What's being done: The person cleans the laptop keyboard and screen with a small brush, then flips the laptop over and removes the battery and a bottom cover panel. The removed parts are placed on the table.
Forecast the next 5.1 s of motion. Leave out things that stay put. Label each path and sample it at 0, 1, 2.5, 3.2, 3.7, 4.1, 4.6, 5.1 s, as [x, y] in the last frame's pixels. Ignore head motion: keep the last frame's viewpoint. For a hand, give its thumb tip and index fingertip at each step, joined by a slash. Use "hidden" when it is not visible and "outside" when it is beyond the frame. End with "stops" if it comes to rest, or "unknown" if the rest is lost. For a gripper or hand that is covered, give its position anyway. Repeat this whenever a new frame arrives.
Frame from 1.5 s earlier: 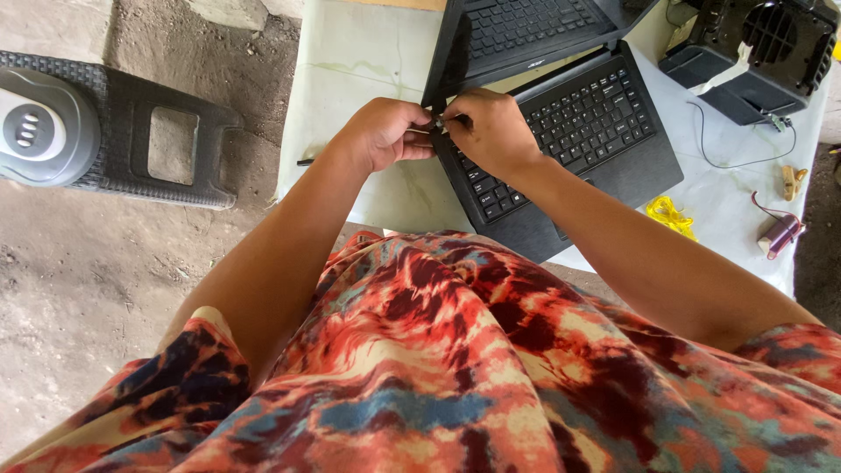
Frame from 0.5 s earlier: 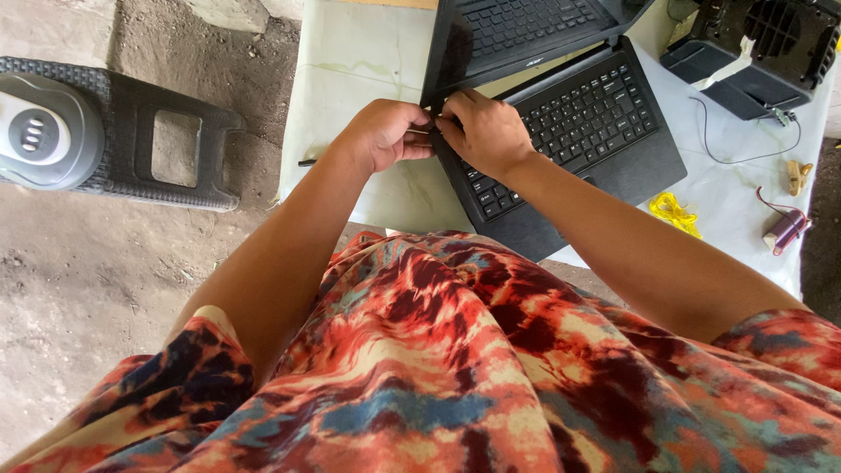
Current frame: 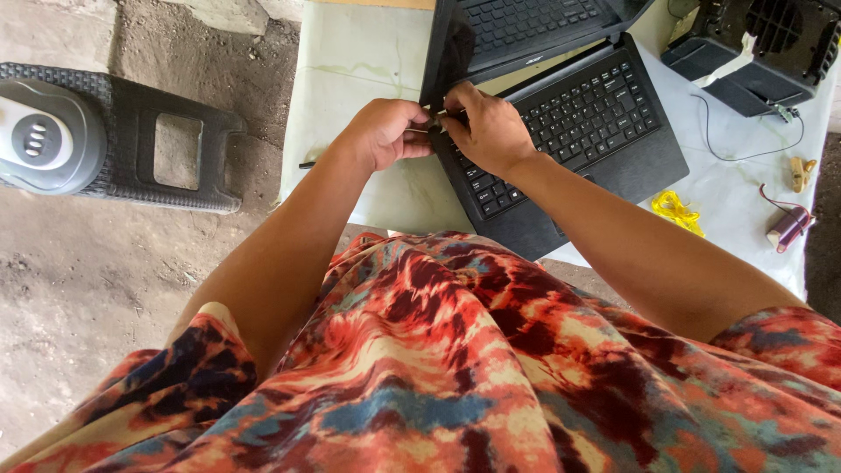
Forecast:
black Acer laptop: [551, 84] [551, 84] [557, 103] [468, 105] [454, 105] stops
small black brush: [309, 164] [309, 164] [398, 148] [356, 113] [511, 132] [381, 126] [466, 133] [436, 115]
left hand: [424, 112]/[434, 115] [427, 108]/[438, 113] [388, 161]/[379, 161] [353, 116]/[347, 121] [490, 145]/[490, 147] [370, 135]/[378, 122] [449, 150]/[457, 142] [429, 141]/[436, 129]
right hand: [446, 120]/[454, 103] [444, 111]/[454, 103] [657, 132]/[679, 115] [545, 189]/[570, 203] [536, 197]/[545, 133] [538, 198]/[549, 134] [537, 194]/[544, 130] [536, 187]/[566, 119]

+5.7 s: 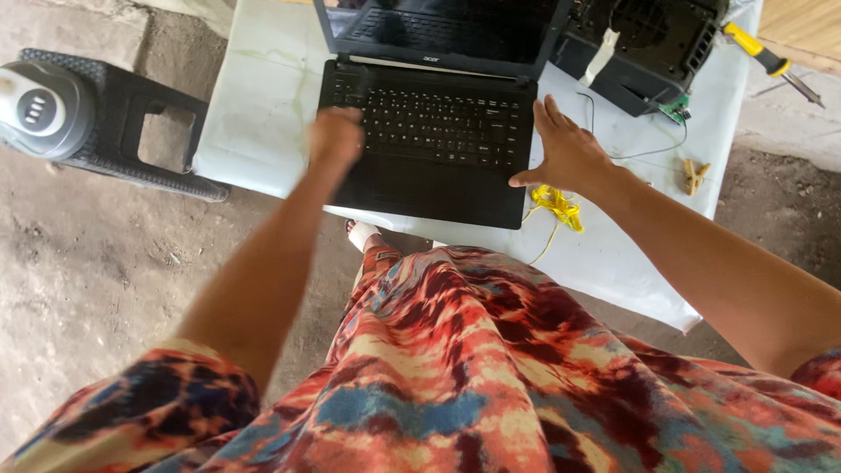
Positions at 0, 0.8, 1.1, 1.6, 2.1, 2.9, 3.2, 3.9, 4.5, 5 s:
small black brush: [356, 112] [473, 99] [440, 93] [468, 101] [342, 96] [358, 110] [364, 95] [316, 113] [492, 142] [320, 118]
left hand: [354, 121]/[359, 107] [462, 98]/[456, 123] [432, 94]/[418, 121] [460, 103]/[447, 128] [342, 98]/[338, 117] [354, 110]/[346, 131] [358, 91]/[371, 101] [309, 111]/[314, 134] [483, 151]/[481, 154] [318, 118]/[320, 148]
right hand: [514, 189]/[540, 101] [517, 152]/[522, 109] [520, 167]/[527, 112] [517, 168]/[523, 115] [515, 167]/[520, 114] [517, 173]/[526, 111] [515, 173]/[525, 110] [521, 177]/[525, 107] stops

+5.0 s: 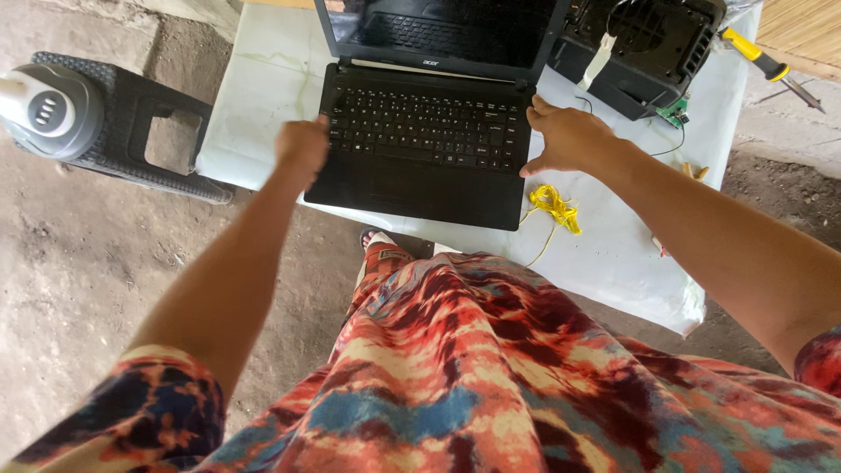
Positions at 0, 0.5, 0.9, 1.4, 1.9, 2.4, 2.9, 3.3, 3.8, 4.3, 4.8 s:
small black brush: [327, 118] [518, 152] [372, 127] [448, 126] [393, 139] [378, 138] [491, 161] [318, 126] [525, 164] [328, 136] [513, 158]
left hand: [325, 118]/[326, 148] [512, 155]/[500, 169] [369, 133]/[368, 152] [436, 136]/[433, 139] [383, 146]/[382, 157] [380, 145]/[381, 152] [489, 167]/[476, 175] [321, 133]/[315, 147] [522, 166]/[503, 179] [326, 134]/[319, 156] [510, 160]/[492, 175]
right hand: [528, 180]/[530, 110] [525, 182]/[529, 109] [528, 181]/[534, 110] [528, 183]/[532, 110] [529, 182]/[534, 109] [528, 181]/[533, 108] [528, 184]/[534, 109] [532, 184]/[539, 111] [547, 174]/[534, 112] [538, 178]/[535, 108] [542, 169]/[534, 108]

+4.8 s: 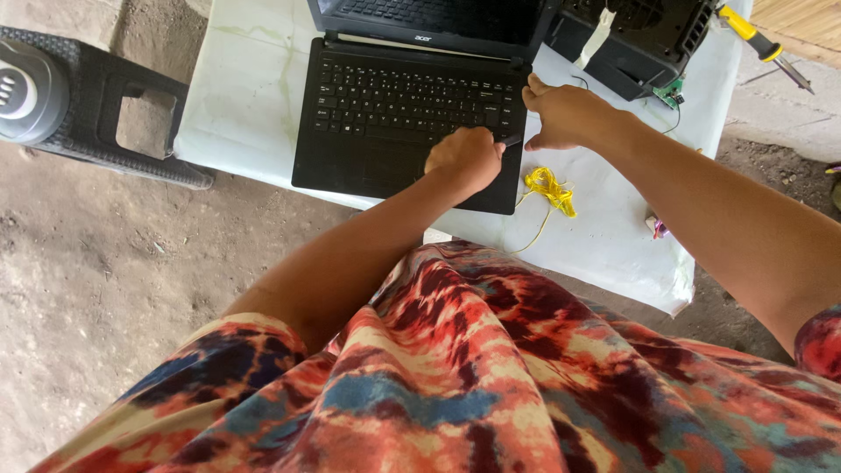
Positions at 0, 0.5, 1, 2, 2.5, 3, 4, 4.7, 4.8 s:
small black brush: [505, 143] [296, 120] [505, 155] [481, 157] [286, 135] [467, 157] [437, 167] [278, 167] [239, 165]
left hand: [502, 145]/[483, 160] [295, 125]/[289, 141] [501, 158]/[484, 173] [478, 156]/[463, 174] [284, 143]/[275, 157] [460, 157]/[450, 170] [429, 173]/[429, 177] [278, 170]/[260, 199] [243, 171]/[248, 197]
right hand: [533, 154]/[525, 91] [531, 162]/[533, 89] [519, 147]/[514, 86] [518, 145]/[520, 94] [519, 148]/[526, 95] [534, 121]/[529, 107] [504, 152]/[496, 138] [472, 193]/[479, 154] [451, 202]/[470, 150]

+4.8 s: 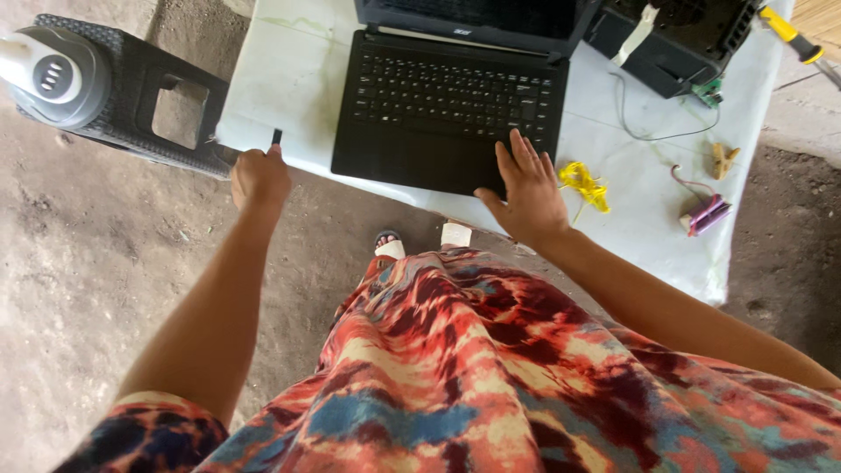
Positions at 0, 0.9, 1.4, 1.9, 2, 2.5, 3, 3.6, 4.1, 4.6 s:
small black brush: [275, 143] [416, 139] [432, 146] [503, 166] [454, 146] [372, 119] [513, 149] [320, 103] [504, 141] [437, 175]
left hand: [278, 150]/[281, 175] [405, 144]/[412, 146] [431, 150]/[426, 161] [503, 170]/[489, 187] [452, 146]/[445, 167] [374, 136]/[378, 132] [511, 156]/[498, 174] [324, 112]/[327, 122] [503, 143]/[492, 155] [432, 179]/[422, 203]
right hand: [480, 192]/[503, 142] [484, 219]/[485, 215] [506, 201]/[508, 186] [537, 170]/[538, 157] [525, 170]/[527, 157] [511, 174]/[510, 171] [545, 147]/[542, 135] [504, 174]/[500, 172] [515, 155]/[509, 146] [492, 164]/[490, 156]

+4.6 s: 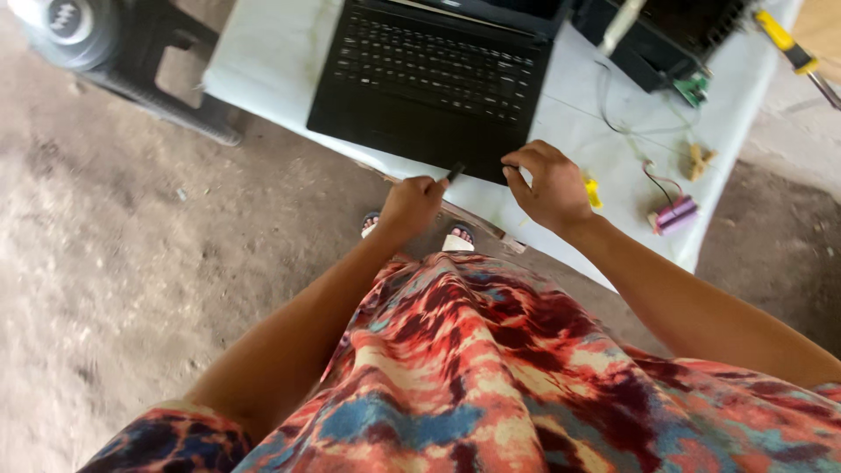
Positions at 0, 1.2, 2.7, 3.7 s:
black Acer laptop: [444, 37] [444, 37] [432, 22] [434, 11]
small black brush: [449, 177] [334, 38] [304, 113] [318, 125]
left hand: [444, 181]/[433, 204] [383, 30]/[348, 46] [342, 83]/[333, 111] [358, 86]/[334, 113]
right hand: [507, 171]/[505, 163] [405, 189]/[412, 134] [521, 133]/[524, 152] [465, 136]/[459, 136]

